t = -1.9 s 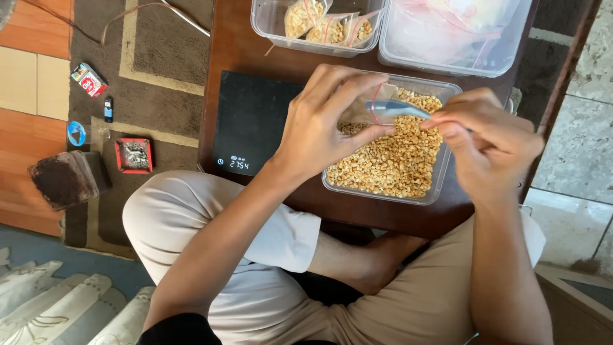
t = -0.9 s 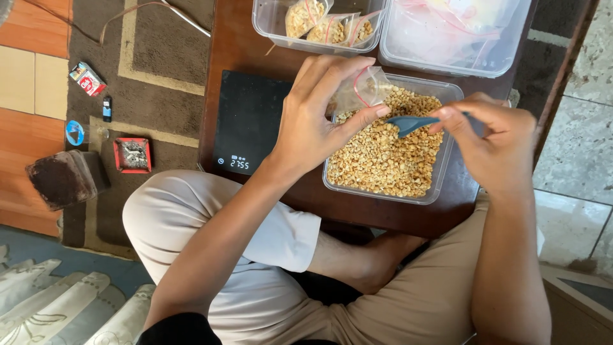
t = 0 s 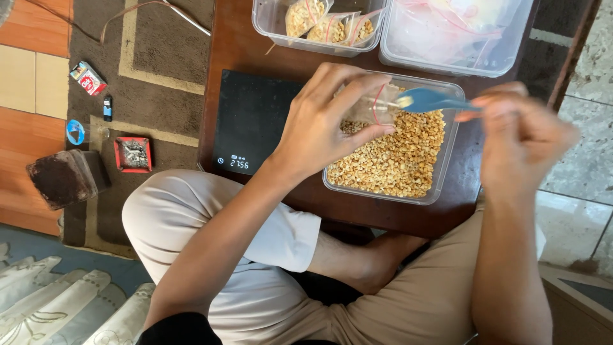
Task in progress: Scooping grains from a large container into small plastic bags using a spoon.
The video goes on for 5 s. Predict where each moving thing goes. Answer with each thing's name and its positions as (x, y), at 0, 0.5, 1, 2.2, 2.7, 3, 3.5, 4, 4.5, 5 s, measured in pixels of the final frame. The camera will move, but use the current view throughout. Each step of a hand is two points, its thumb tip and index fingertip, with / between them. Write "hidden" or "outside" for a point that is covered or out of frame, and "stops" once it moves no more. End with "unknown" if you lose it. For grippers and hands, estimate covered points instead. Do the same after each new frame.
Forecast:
blue plastic spoon: (447, 103) (446, 97) (427, 117) (463, 100) (459, 93) (436, 111) (440, 116) (449, 112) (462, 106) (462, 95)
small clear zip bag with red seal: (369, 105) (358, 91) (363, 92) (369, 100) stops
left hand: (392, 128)/(385, 77) (386, 111)/(369, 61) (387, 113)/(373, 63) (388, 121)/(381, 70) (390, 122)/(383, 75) (390, 122)/(380, 76) (389, 121)/(380, 74) (388, 125)/(381, 77) stops
right hand: (487, 105)/(472, 103) (460, 93)/(461, 89) (444, 108)/(442, 106) (501, 93)/(495, 89) (499, 99)/(485, 94) (451, 106)/(450, 97) (461, 107)/(460, 103) (474, 101)/(472, 99) (495, 97)/(489, 93) (492, 97)/(480, 98)

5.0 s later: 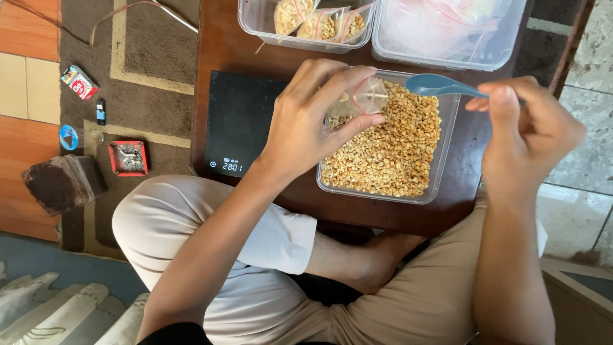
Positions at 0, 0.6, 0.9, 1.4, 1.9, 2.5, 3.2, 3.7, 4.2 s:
blue plastic spoon: (456, 88) (420, 120) (440, 112) (449, 106) (418, 107) (423, 118) (447, 107) (450, 100) (446, 97)
right hand: (487, 89)/(475, 91) (427, 111)/(427, 109) (463, 98)/(462, 97) (480, 91)/(475, 88) (449, 115)/(447, 107) (433, 105)/(432, 105) (474, 89)/(467, 93) (489, 91)/(477, 93) (466, 92)/(461, 88)

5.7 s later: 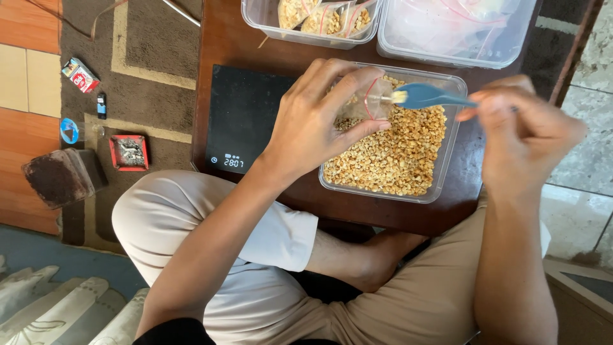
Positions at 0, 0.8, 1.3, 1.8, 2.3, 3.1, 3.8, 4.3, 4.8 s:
blue plastic spoon: (446, 99) (420, 123) (446, 107) (459, 102) (456, 100) (457, 97) (436, 107) (432, 122) (457, 107)
right hand: (479, 102)/(474, 94) (430, 119)/(427, 114) (465, 97)/(464, 95) (483, 87)/(479, 90) (484, 86)/(480, 89) (499, 92)/(490, 91) (452, 97)/(453, 100) (451, 110)/(450, 105) (493, 91)/(488, 91)

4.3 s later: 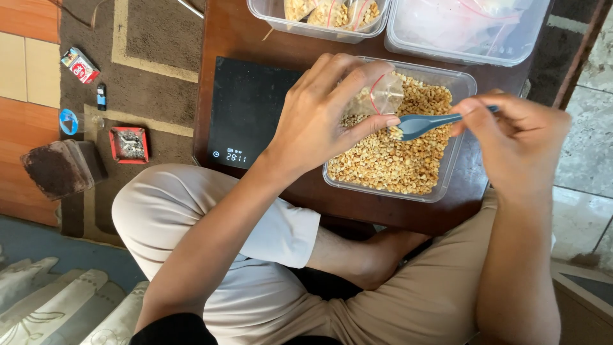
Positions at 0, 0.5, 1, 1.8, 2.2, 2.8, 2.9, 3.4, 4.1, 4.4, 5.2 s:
blue plastic spoon: (440, 120) (465, 105) (441, 98) (450, 110) (463, 101) (473, 97) (474, 95) (440, 100) (438, 108) (450, 97) (465, 88)
small clear zip bag with red seal: (374, 97) (373, 99) (372, 101) (374, 99) (371, 99) (373, 100) (372, 100) (372, 103) (294, 55) (259, 39) (318, 38)
left hand: (396, 119)/(385, 70) (397, 122)/(387, 71) (396, 123)/(387, 72) (398, 121)/(388, 72) (395, 121)/(386, 72) (394, 122)/(385, 72) (396, 123)/(385, 73) (395, 124)/(386, 76) (280, 41)/(288, 11) (233, 20)/outside (338, 60)/(319, 7)
right hand: (460, 108)/(458, 103) (503, 89)/(498, 89) (482, 117)/(476, 99) (481, 96)/(478, 90) (495, 88)/(490, 87) (510, 86)/(504, 82) (510, 87)/(506, 81) (474, 111)/(475, 100) (451, 103)/(455, 100) (461, 90)/(464, 93) (479, 84)/(479, 84)

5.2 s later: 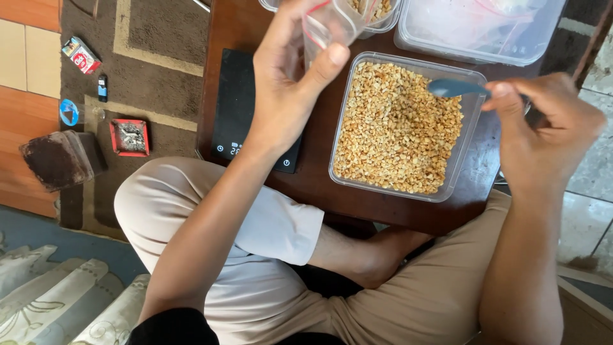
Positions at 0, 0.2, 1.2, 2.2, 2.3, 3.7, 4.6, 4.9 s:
blue plastic spoon: (473, 88) (453, 100) (434, 119) (437, 123) (436, 123) (453, 116) (435, 129) (393, 138)
small clear zip bag with red seal: (329, 33) (335, 35) (341, 47) (352, 65) (351, 66) (357, 74) stops
left hand: (347, 55)/(330, 1) (355, 60)/(340, 4) (367, 73)/(354, 11) (386, 95)/(373, 27) (388, 98)/(375, 29) (392, 107)/(381, 42) stops
right hand: (487, 83)/(487, 84) (462, 92)/(462, 99) (443, 118)/(444, 113) (454, 117)/(449, 113) (452, 117)/(445, 114) (482, 104)/(471, 105) (457, 126)/(449, 119) (408, 140)/(401, 139)

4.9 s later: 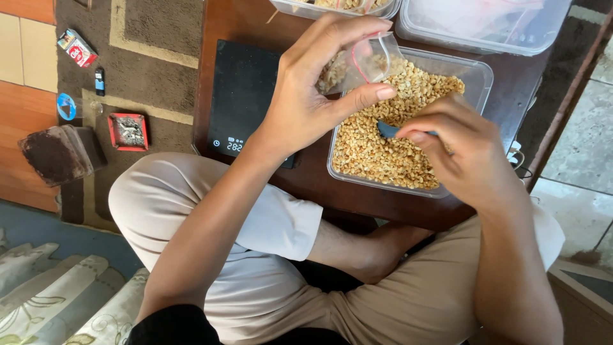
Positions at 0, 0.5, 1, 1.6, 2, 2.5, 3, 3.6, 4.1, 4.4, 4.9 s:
blue plastic spoon: (395, 131) (390, 128) (455, 92) (470, 98) (480, 93) (444, 100) (464, 90) (447, 108) (476, 96) (494, 88) (491, 71)
small clear zip bag with red seal: (358, 64) (357, 64) (358, 60) (367, 71) (368, 76) (379, 91) (324, 46) (324, 44) (362, 68) (374, 86) (373, 84)
left hand: (397, 98)/(386, 27) (394, 97)/(384, 27) (395, 98)/(379, 22) (390, 102)/(385, 35) (388, 108)/(386, 44) (397, 110)/(401, 54) (291, 28)/outside (332, 45)/(337, 10) (394, 105)/(384, 37) (404, 122)/(398, 56) (404, 116)/(396, 52)
right hand: (410, 134)/(403, 133) (402, 136)/(401, 129) (460, 81)/(466, 86) (497, 75)/(493, 85) (514, 71)/(507, 80) (477, 103)/(473, 96) (480, 75)/(482, 80) (463, 91)/(464, 91) (508, 77)/(505, 85) (539, 73)/(538, 77) (531, 95)/(531, 80)

